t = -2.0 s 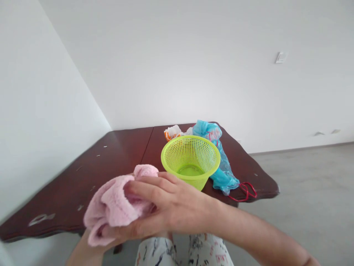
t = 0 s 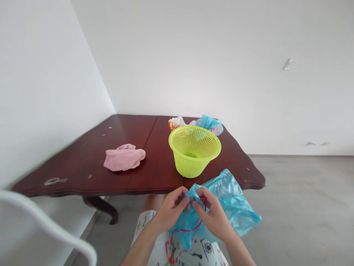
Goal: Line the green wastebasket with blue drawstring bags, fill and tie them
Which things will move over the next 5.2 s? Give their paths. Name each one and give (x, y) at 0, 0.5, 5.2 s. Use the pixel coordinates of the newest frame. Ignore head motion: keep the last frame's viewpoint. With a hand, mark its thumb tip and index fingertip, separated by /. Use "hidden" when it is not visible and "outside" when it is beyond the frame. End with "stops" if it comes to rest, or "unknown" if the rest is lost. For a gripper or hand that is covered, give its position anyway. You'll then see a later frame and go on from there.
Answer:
blue drawstring bag: (221, 203) (188, 241) hidden
left hand: (192, 197)/(189, 203) (160, 191)/(162, 197) unknown
right hand: (193, 201)/(196, 202) (207, 204)/(212, 203) unknown

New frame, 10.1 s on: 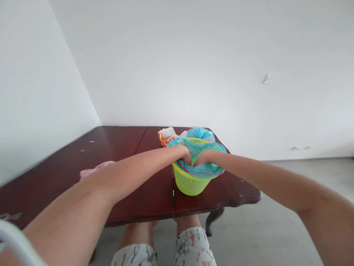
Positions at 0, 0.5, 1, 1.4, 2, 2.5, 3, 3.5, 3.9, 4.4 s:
green mesh wastebasket: (192, 174) (192, 174) (192, 174) (196, 171) (191, 167) (191, 166) (192, 165) (192, 163) (192, 162) (185, 160)

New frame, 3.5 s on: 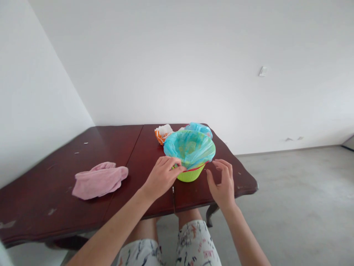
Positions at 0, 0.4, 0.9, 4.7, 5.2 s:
blue drawstring bag: (190, 149) (190, 149) (190, 149) (172, 145) (172, 145)
green mesh wastebasket: (190, 159) (190, 158) (180, 156) stops
white and orange plastic bag: (164, 134) (164, 134) (164, 134) (183, 117) (188, 128)
left hand: (179, 169)/(184, 170) (185, 177)/(185, 171) (166, 153)/(165, 151) (166, 124)/(175, 116) (178, 137)/(189, 118)

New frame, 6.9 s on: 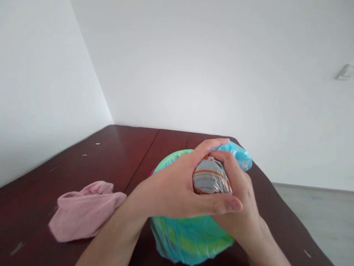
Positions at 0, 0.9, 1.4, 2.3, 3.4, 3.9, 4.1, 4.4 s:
blue drawstring bag: (188, 235) (188, 235) (188, 235) (194, 201) (185, 178) (188, 183) (188, 183) (191, 180)
green mesh wastebasket: (190, 233) (190, 233) (190, 233) (194, 197) (186, 177) (189, 183) (189, 183) (192, 180)
white and orange plastic bag: (211, 177) (205, 176) (214, 166) (189, 185) stops
left hand: (243, 210)/(230, 143) (220, 186)/(212, 152) (205, 177)/(207, 156) (176, 157)/(171, 156) unknown
right hand: (200, 181)/(205, 163) (201, 189)/(194, 159) (216, 172)/(211, 160) (218, 160)/(212, 156) (203, 160)/(204, 162) (202, 162)/(204, 163) (203, 161)/(204, 160) (206, 151)/(206, 149)

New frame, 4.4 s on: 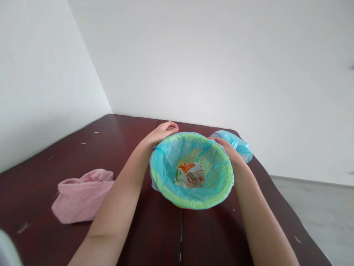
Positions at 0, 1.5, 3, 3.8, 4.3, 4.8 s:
left hand: (183, 130)/(178, 130) (185, 132)/(180, 140) (182, 114)/(187, 126) (184, 130)/(181, 136) (177, 129)/(173, 125) (189, 139)/(177, 136)
right hand: (207, 143)/(207, 141) (215, 139)/(215, 147) (214, 143)/(211, 142) (207, 144)/(206, 148) (226, 136)/(223, 136) (259, 127)/(259, 129)

